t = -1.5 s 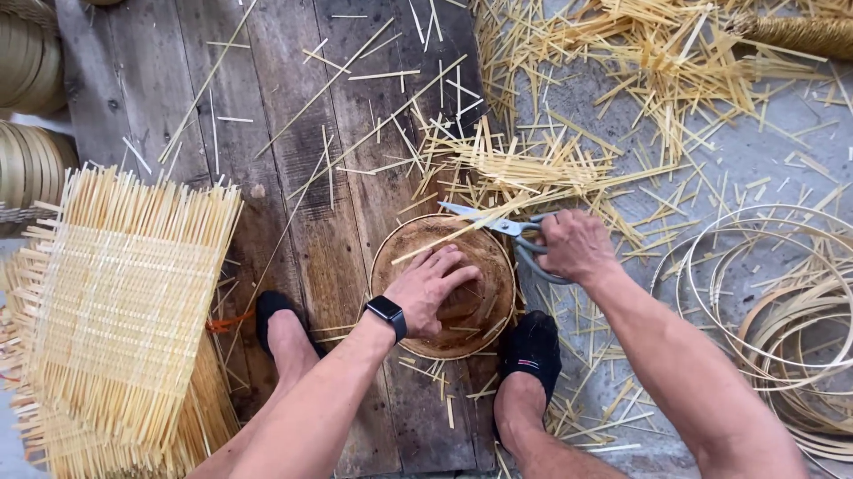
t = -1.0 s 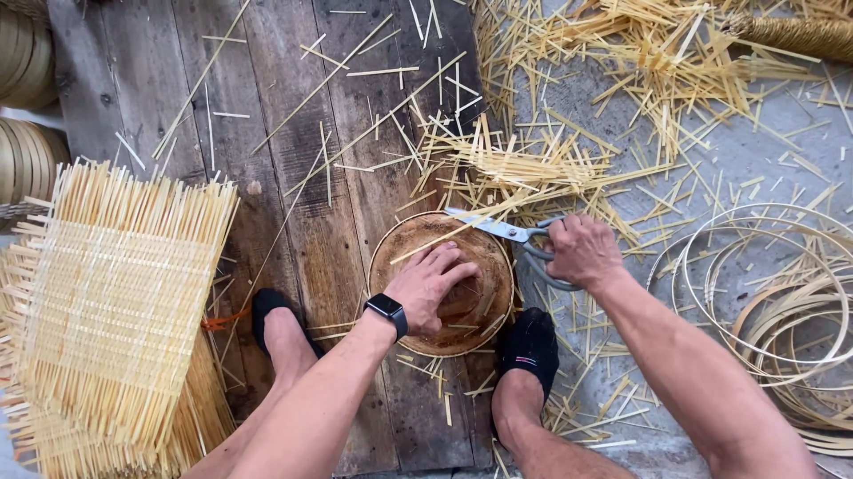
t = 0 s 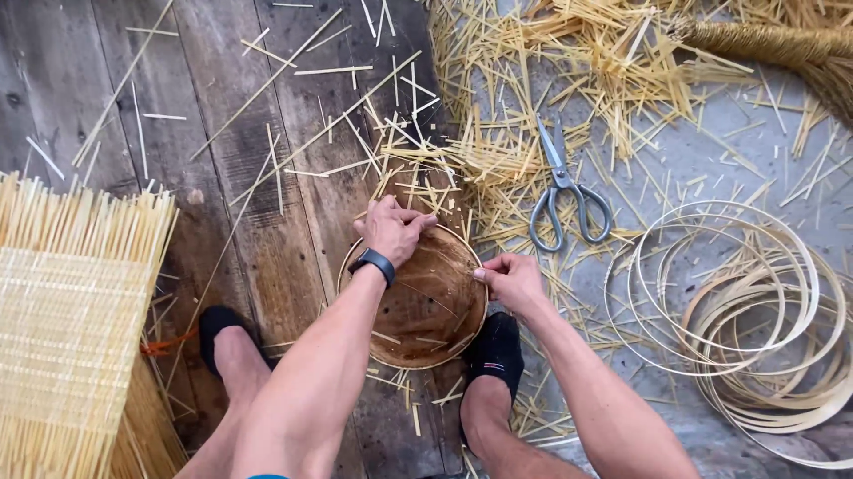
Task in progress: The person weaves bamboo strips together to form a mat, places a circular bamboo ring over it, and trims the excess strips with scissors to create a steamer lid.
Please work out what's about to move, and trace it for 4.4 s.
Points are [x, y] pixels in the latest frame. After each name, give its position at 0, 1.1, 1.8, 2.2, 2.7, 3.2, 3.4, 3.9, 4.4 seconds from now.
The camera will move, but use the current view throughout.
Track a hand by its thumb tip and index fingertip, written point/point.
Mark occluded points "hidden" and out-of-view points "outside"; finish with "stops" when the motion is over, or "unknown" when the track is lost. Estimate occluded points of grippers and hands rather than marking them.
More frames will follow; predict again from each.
round wooden mold: [416, 295] [408, 273] [396, 289] [385, 327] [452, 309] [450, 333] [408, 312] [370, 315] [370, 315]
round woven bamboo lid: [414, 297] [408, 273] [392, 283] [400, 314] [350, 292] outside outside outside hidden
woven bamboo mat: [60, 333] [60, 333] [60, 333] [60, 333] [60, 333] [60, 333] [60, 333] [56, 349] [216, 200]
left hand: [434, 218]/[422, 220] [384, 324]/[392, 315] [364, 328]/[348, 287] [327, 301]/[354, 302] [345, 343]/[358, 341] [417, 261]/[433, 286] [358, 278]/[378, 279] [188, 342]/[135, 328] [273, 328]/[287, 288]
right hand: [477, 270]/[483, 270] [470, 299]/[463, 301] [400, 328]/[435, 239] [405, 346]/[407, 280] [488, 317]/[503, 255] [500, 317]/[497, 283] [501, 274]/[468, 273] [500, 289]/[495, 282] [533, 247]/[500, 244]

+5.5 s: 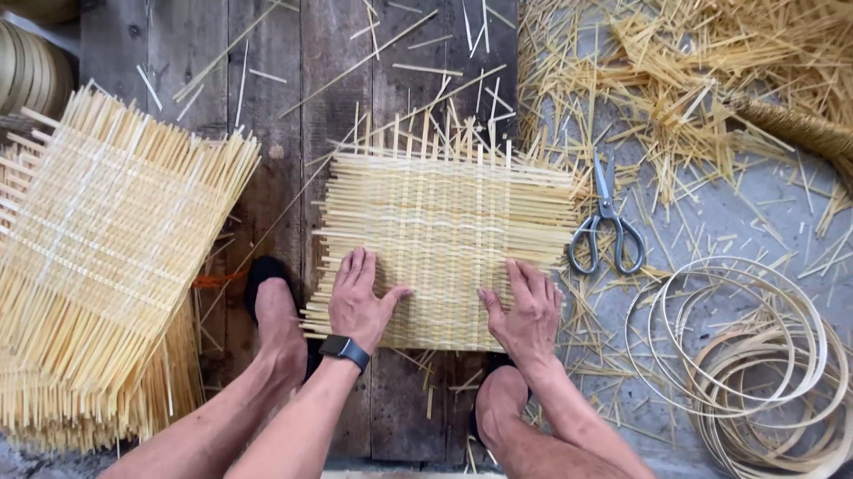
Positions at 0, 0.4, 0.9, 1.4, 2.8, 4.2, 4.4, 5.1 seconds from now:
woven bamboo mat: [440, 246] [438, 242] [447, 242] [454, 231] stops
thin bamboo ring: hidden [745, 322] [767, 236] [487, 183] [499, 177] [455, 267] [454, 245] [440, 234]
left hand: [408, 286]/[365, 248] [407, 284]/[404, 252] [429, 277]/[428, 248] [429, 243]/[459, 229] [385, 248]/[413, 234] [342, 215]/[356, 210] [366, 217]/[370, 215] [371, 231]/[365, 223]
right hand: [481, 289]/[509, 257] [577, 287]/[604, 274] [723, 323]/[724, 311] [630, 213]/[664, 171] [636, 194]/[616, 205] [544, 213]/[529, 210] [535, 208]/[536, 208] [511, 223]/[514, 208]

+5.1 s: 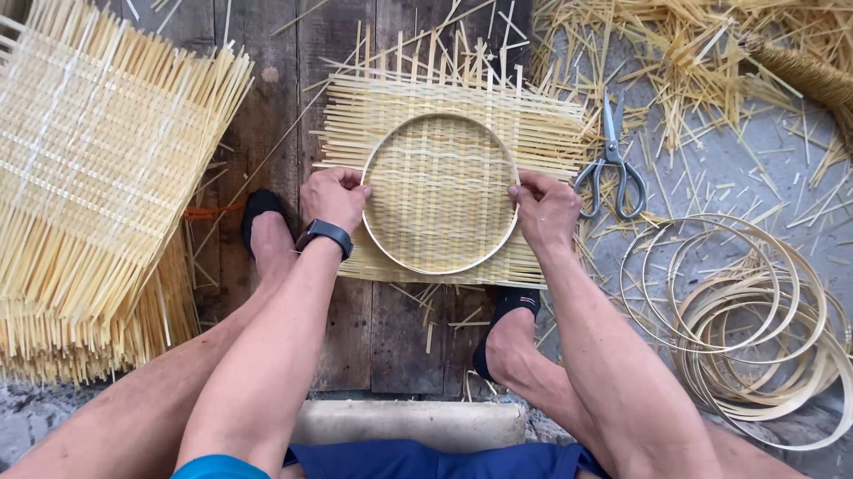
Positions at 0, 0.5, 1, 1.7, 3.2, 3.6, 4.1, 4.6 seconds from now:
woven bamboo mat: [446, 184] [446, 184] [446, 184] [461, 177] [443, 205] [441, 213] [455, 182] [454, 178]
thin bamboo ring: [440, 193] [455, 188] [449, 192] [462, 196] [445, 213] [440, 219] [453, 184] [450, 183]
left hand: [367, 185]/[359, 176] [379, 193]/[372, 178] [373, 182]/[365, 181] [459, 133]/[455, 122] [450, 115]/[434, 128] [390, 127]/[388, 168] [444, 141]/[411, 138] [440, 251]/[447, 224]
right hand: [515, 186]/[518, 170] [527, 178]/[535, 173] [521, 181]/[530, 176] [413, 277]/[420, 223] [476, 115]/[480, 123] [418, 116]/[432, 129] [642, 160]/[645, 159] [586, 234]/[589, 230]

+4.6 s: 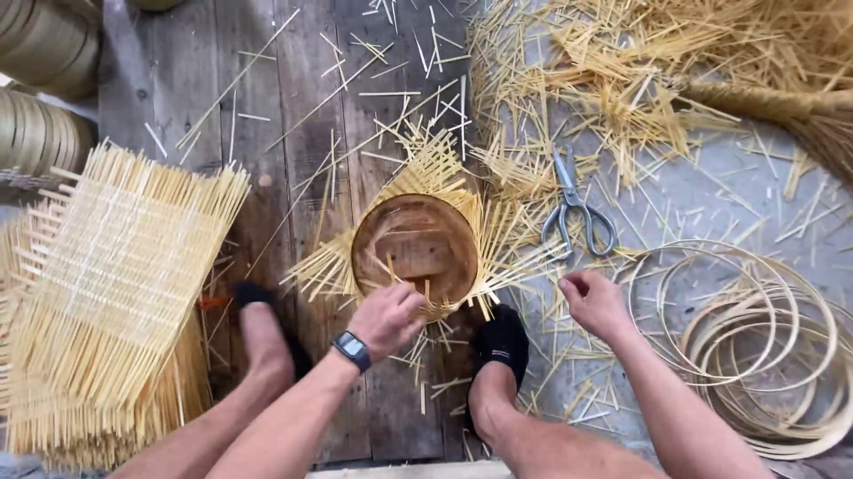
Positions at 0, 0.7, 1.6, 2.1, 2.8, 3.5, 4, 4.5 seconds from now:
metal scissors: [572, 201] [571, 244] [507, 280] [510, 237] [509, 258] [478, 218] [478, 217] [500, 224]
round wooden mold: [416, 254] [413, 255] [414, 250] [416, 249] [417, 262] [436, 261] stops
woven bamboo mat: [416, 250] [415, 253] [411, 248] [413, 246] [416, 257] [433, 258] stops
thin bamboo ring: [416, 254] [413, 255] [414, 250] [416, 249] [417, 262] [436, 261] stops
bunch of bamboo strip offcuts: hidden hidden hidden [466, 228] [489, 229] [512, 224] [519, 240] [544, 233]
left hand: [416, 318]/[417, 291] [438, 281]/[419, 223] [442, 257]/[405, 213] [439, 269]/[413, 215] [439, 293]/[435, 227] [450, 300]/[457, 254] [425, 307]/[457, 263] [444, 290]/[432, 213]
right hand: [567, 281]/[573, 276] [564, 288]/[586, 278] [514, 311]/[529, 311] [510, 263]/[538, 257] [518, 254]/[531, 245] [525, 253]/[538, 234] [528, 239]/[538, 241] [536, 231]/[542, 229]

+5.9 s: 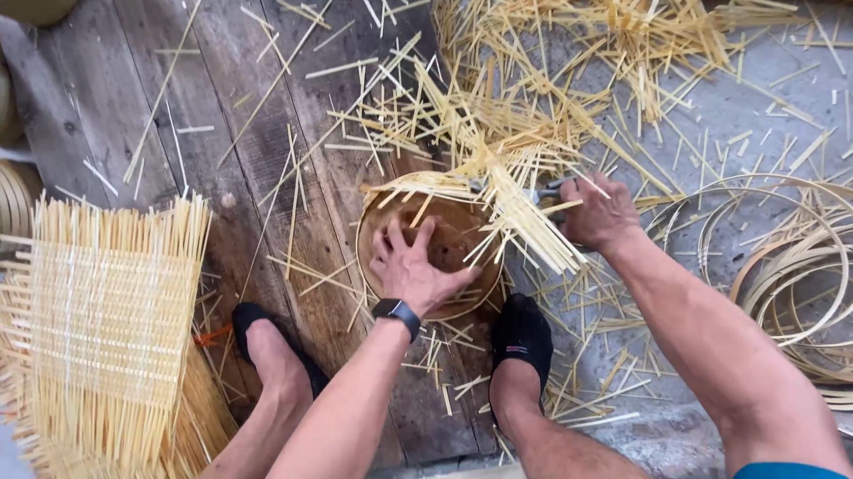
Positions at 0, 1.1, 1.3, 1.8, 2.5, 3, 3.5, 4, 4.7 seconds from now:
metal scissors: [540, 194] [480, 193] [499, 201] [589, 195] [636, 109] [580, 188] stops
round wooden mold: [431, 250] [426, 256] [423, 257] [423, 260] [420, 266] [433, 269] [438, 268] [438, 285] [415, 239]
woven bamboo mat: [431, 247] [426, 256] [423, 257] [423, 260] [420, 266] [433, 269] [437, 268] [437, 285] [412, 241]
thin bamboo ring: [431, 250] [426, 256] [423, 257] [423, 260] [420, 266] [433, 269] [437, 268] [437, 285] [412, 241]
bunch of bamboo strip offcuts: [513, 193] [523, 204] [532, 212] [609, 160] [667, 14] [675, 58] stops
left hand: [466, 279]/[432, 223] [452, 288]/[449, 250] [443, 298]/[449, 261] [438, 301]/[447, 267] [435, 253]/[425, 212] [463, 199]/[449, 196] [381, 216]/[374, 213] [366, 258]/[367, 258] [378, 296]/[377, 296]
right hand: [559, 212]/[573, 200] [545, 203]/[548, 193] [552, 215]/[557, 203] [590, 212]/[598, 213] [621, 134]/[669, 145] [497, 252]/[503, 252] [506, 269]/[509, 270] [508, 276]/[507, 279] [486, 267]/[510, 241]

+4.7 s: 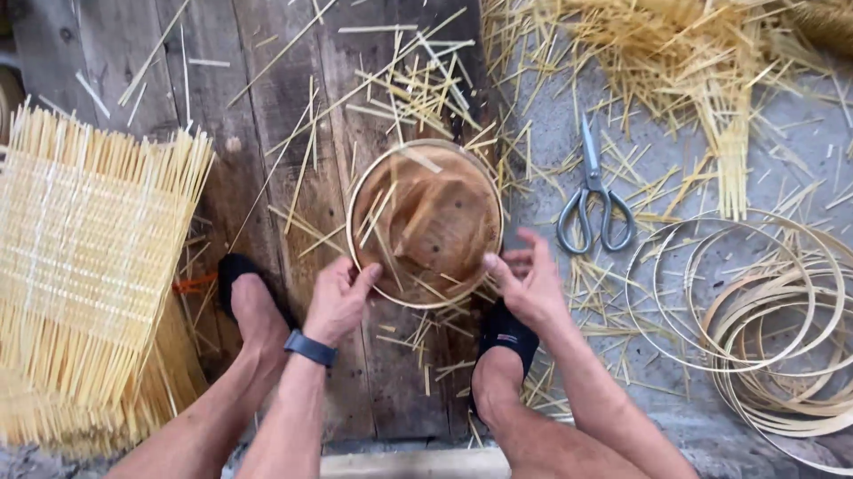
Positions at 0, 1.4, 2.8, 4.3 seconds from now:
round wooden mold: [425, 224] [541, 291] [426, 231] hidden
woven bamboo mat: [425, 224] outside outside hidden
thin bamboo ring: [425, 224] outside outside hidden
woven bamboo mat: [87, 246] [87, 246] [82, 262] [389, 237]
left hand: [378, 274]/[375, 275] [395, 181]/[394, 173] [182, 302]/[149, 279] [389, 274]/[347, 241]
right hand: [492, 262]/[515, 241] [591, 290]/[565, 282] [495, 280]/[484, 285] [521, 247]/[534, 224]

